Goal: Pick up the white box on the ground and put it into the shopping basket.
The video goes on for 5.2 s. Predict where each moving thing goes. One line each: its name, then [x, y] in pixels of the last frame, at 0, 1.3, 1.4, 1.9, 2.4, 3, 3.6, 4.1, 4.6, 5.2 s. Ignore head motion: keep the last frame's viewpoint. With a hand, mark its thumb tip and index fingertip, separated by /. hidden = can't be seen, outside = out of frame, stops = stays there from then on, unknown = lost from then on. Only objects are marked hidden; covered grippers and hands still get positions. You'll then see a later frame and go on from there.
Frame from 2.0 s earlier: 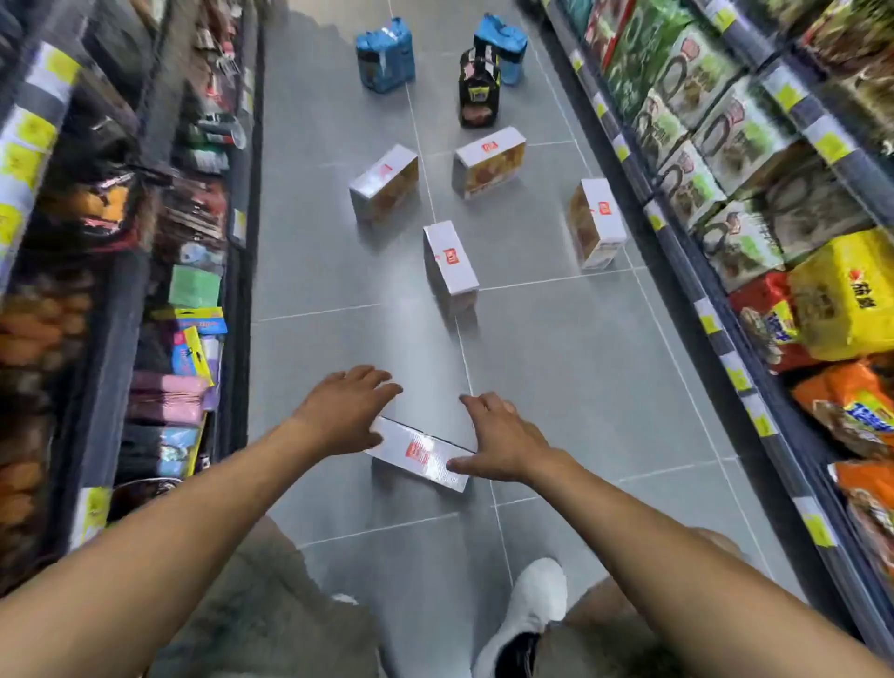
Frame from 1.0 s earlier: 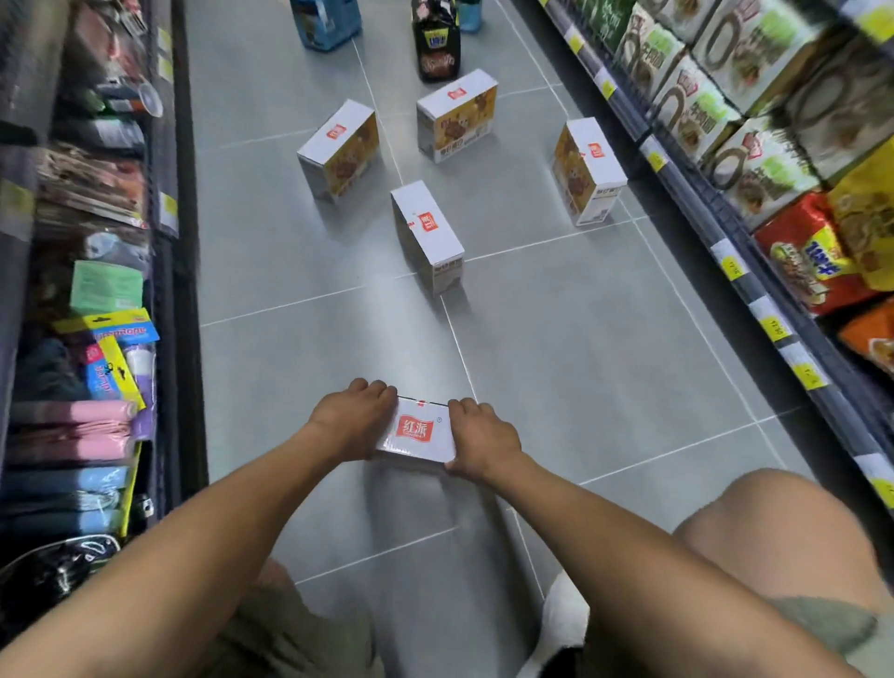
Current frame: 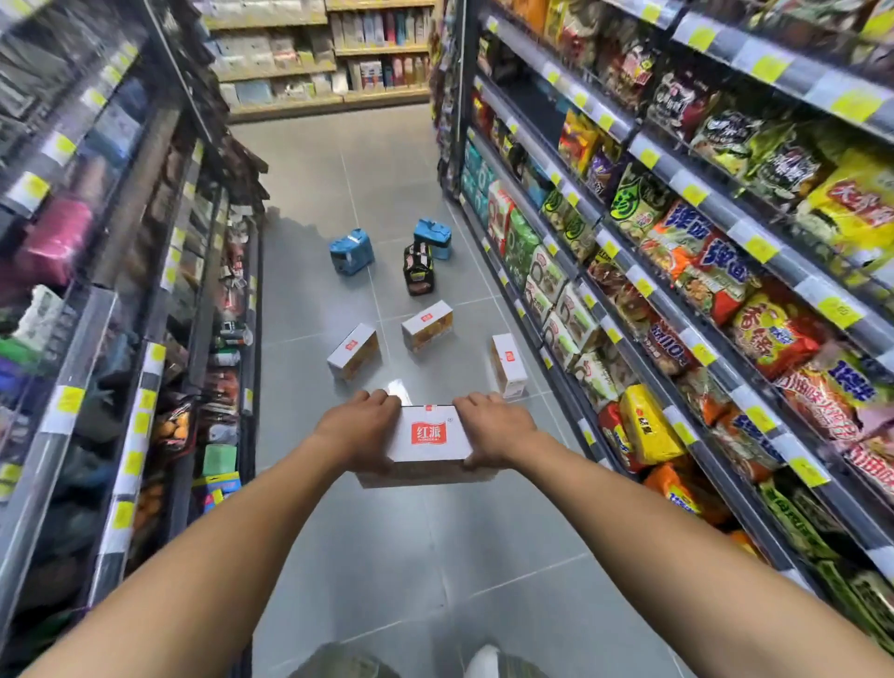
white box with red logo: [427, 440] outside outside hidden hidden hidden hidden outside outside outside
left hand: [398, 464]/[397, 407] outside outside unknown
right hand: [463, 464]/[458, 406] outside outside unknown

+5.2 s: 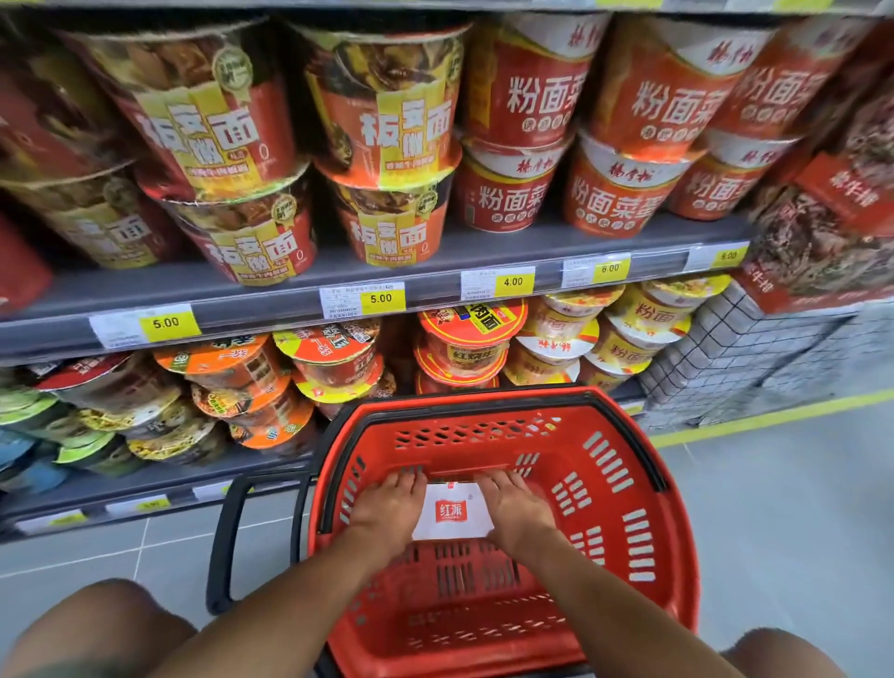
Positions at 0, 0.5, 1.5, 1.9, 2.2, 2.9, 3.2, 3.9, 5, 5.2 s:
left hand: [398, 528]/[414, 461] [367, 470]/[388, 351] unknown
right hand: [494, 528]/[478, 471] [542, 465]/[533, 355] unknown

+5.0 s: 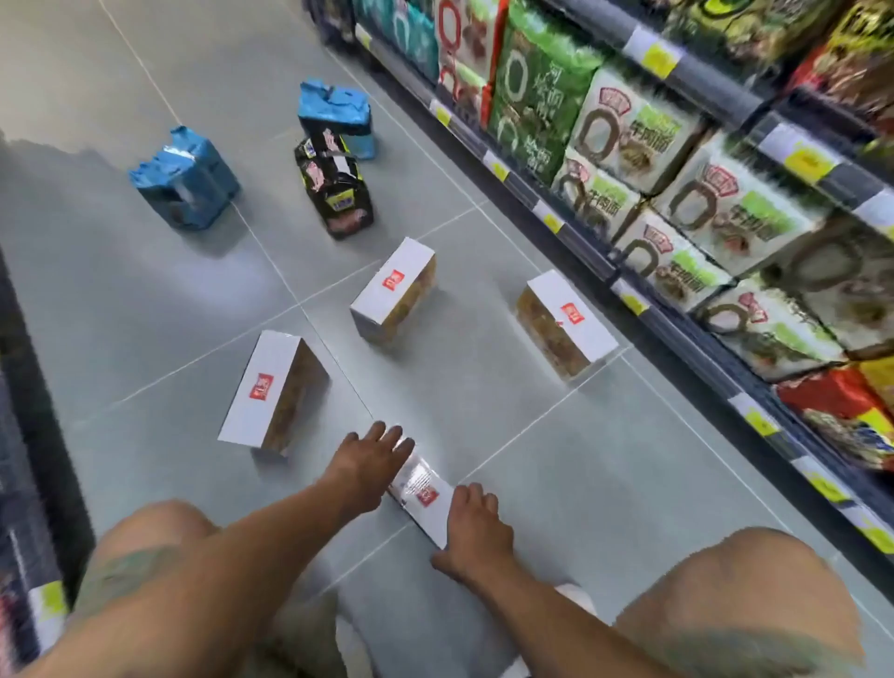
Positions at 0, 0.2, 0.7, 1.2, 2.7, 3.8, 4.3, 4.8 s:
white box with red logo: [425, 498] [423, 491] [429, 482] [499, 394] hidden hidden hidden hidden
left hand: [373, 486]/[406, 431] [381, 477]/[421, 434] [393, 485]/[411, 431] [462, 404]/[486, 223] unknown
right hand: [432, 554]/[457, 493] [421, 533]/[451, 481] [444, 521]/[464, 456] [599, 444]/[617, 259] unknown

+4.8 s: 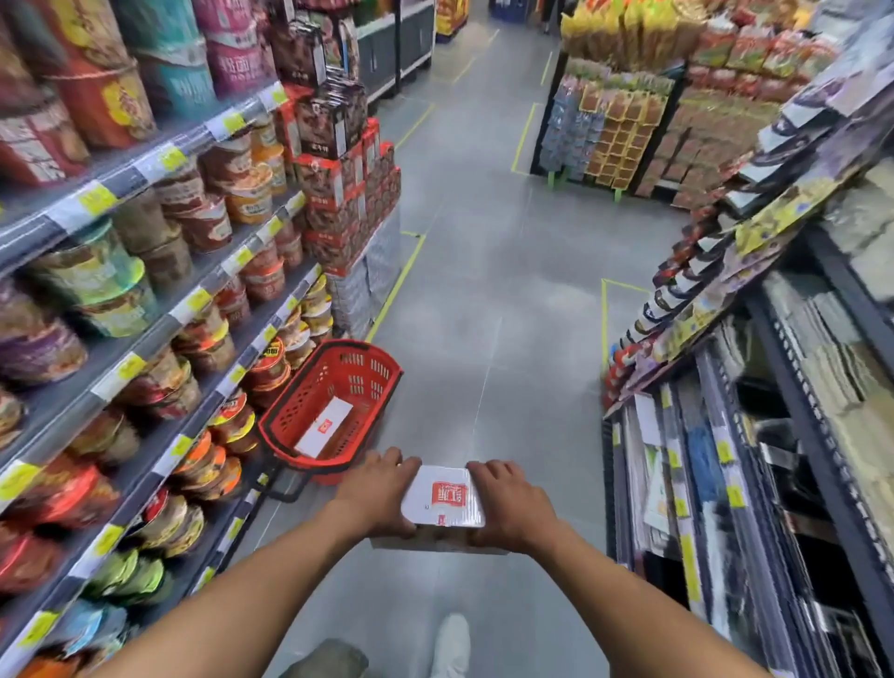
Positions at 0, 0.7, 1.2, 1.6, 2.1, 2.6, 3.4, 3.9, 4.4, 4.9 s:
white box with red logo: [446, 503] [369, 348] [324, 337] [332, 373] [344, 417] [336, 410] [337, 415] [337, 415] [337, 415] hidden
left hand: [419, 530]/[416, 468] [356, 365]/[331, 333] [319, 361]/[286, 339] [334, 396]/[303, 383] [338, 442]/[317, 430] [327, 433]/[305, 414] [265, 343]/[214, 325] [240, 385]/[164, 393] [247, 550]/[156, 626] outside
right hand: [459, 534]/[470, 466] [388, 352]/[376, 319] [348, 334]/[317, 311] [353, 365]/[326, 352] [355, 407]/[334, 398] [358, 401]/[334, 391] [291, 314]/[260, 294] [252, 350]/[193, 340] [235, 496]/[138, 522] outside

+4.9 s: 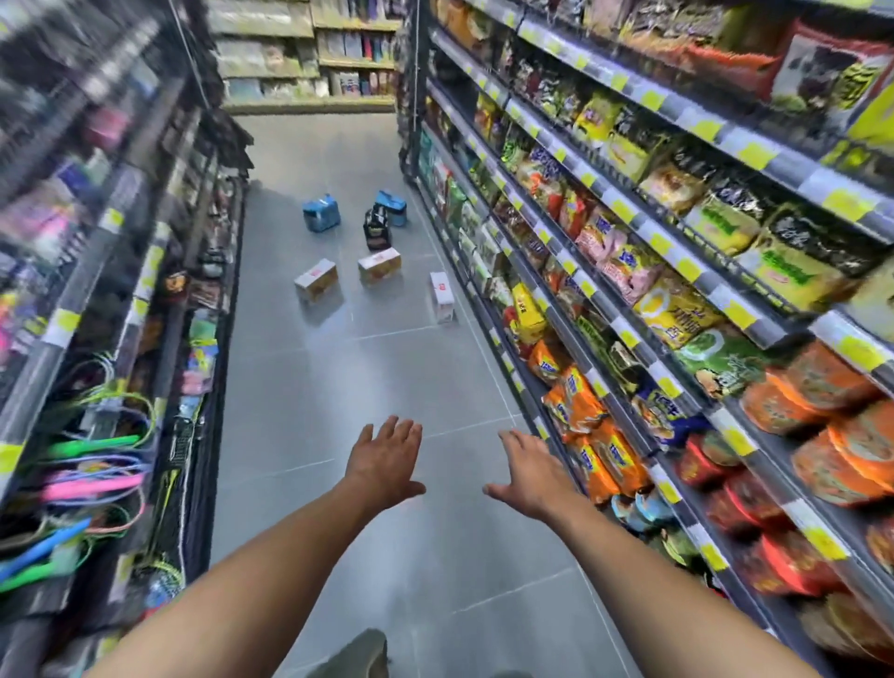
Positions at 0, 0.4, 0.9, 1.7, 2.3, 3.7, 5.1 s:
white box with red logo: [441, 295] [441, 295] [441, 295] [441, 295] [441, 295] [437, 299] [447, 222]
left hand: [425, 476]/[414, 413] [388, 403]/[375, 354] [373, 297]/[358, 264] [353, 201]/[351, 178] [401, 175]/[408, 157] [428, 260]/[445, 257] [433, 167]/[452, 166]
right hand: [480, 480]/[501, 424] [435, 401]/[450, 359] [416, 300]/[425, 275] [390, 206]/[405, 196] [425, 181]/[443, 176] [434, 275]/[452, 274] [438, 181]/[462, 179]

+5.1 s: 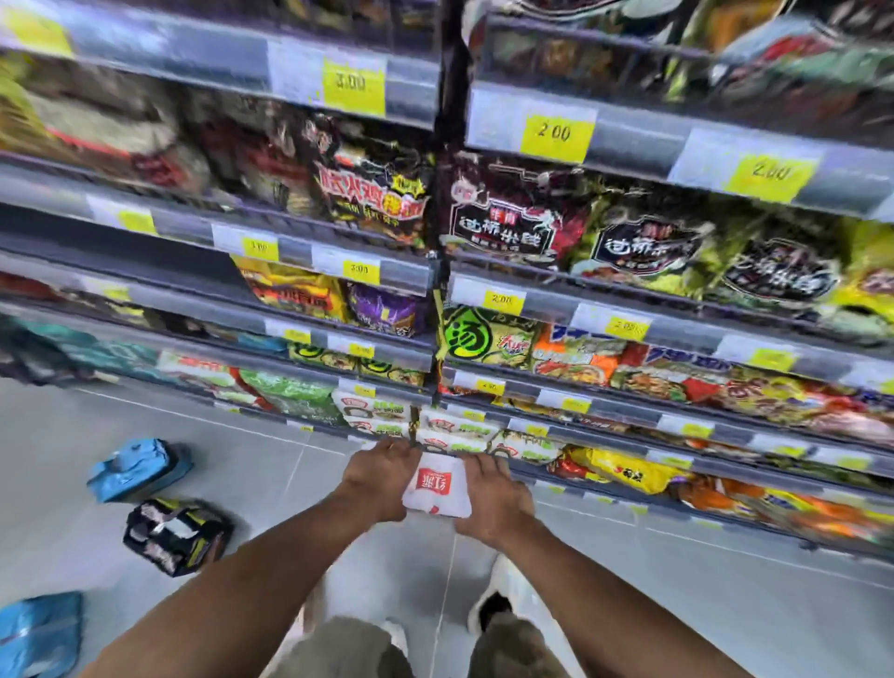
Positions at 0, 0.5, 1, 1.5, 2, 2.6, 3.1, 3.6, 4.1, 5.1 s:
white box with red logo: [437, 485] [491, 525] outside outside outside outside outside outside outside outside
left hand: [399, 503]/[411, 446] [454, 561]/[484, 490] outside outside outside outside outside outside outside outside
right hand: [453, 521]/[465, 452] [493, 587]/[542, 514] outside outside outside outside outside outside outside outside

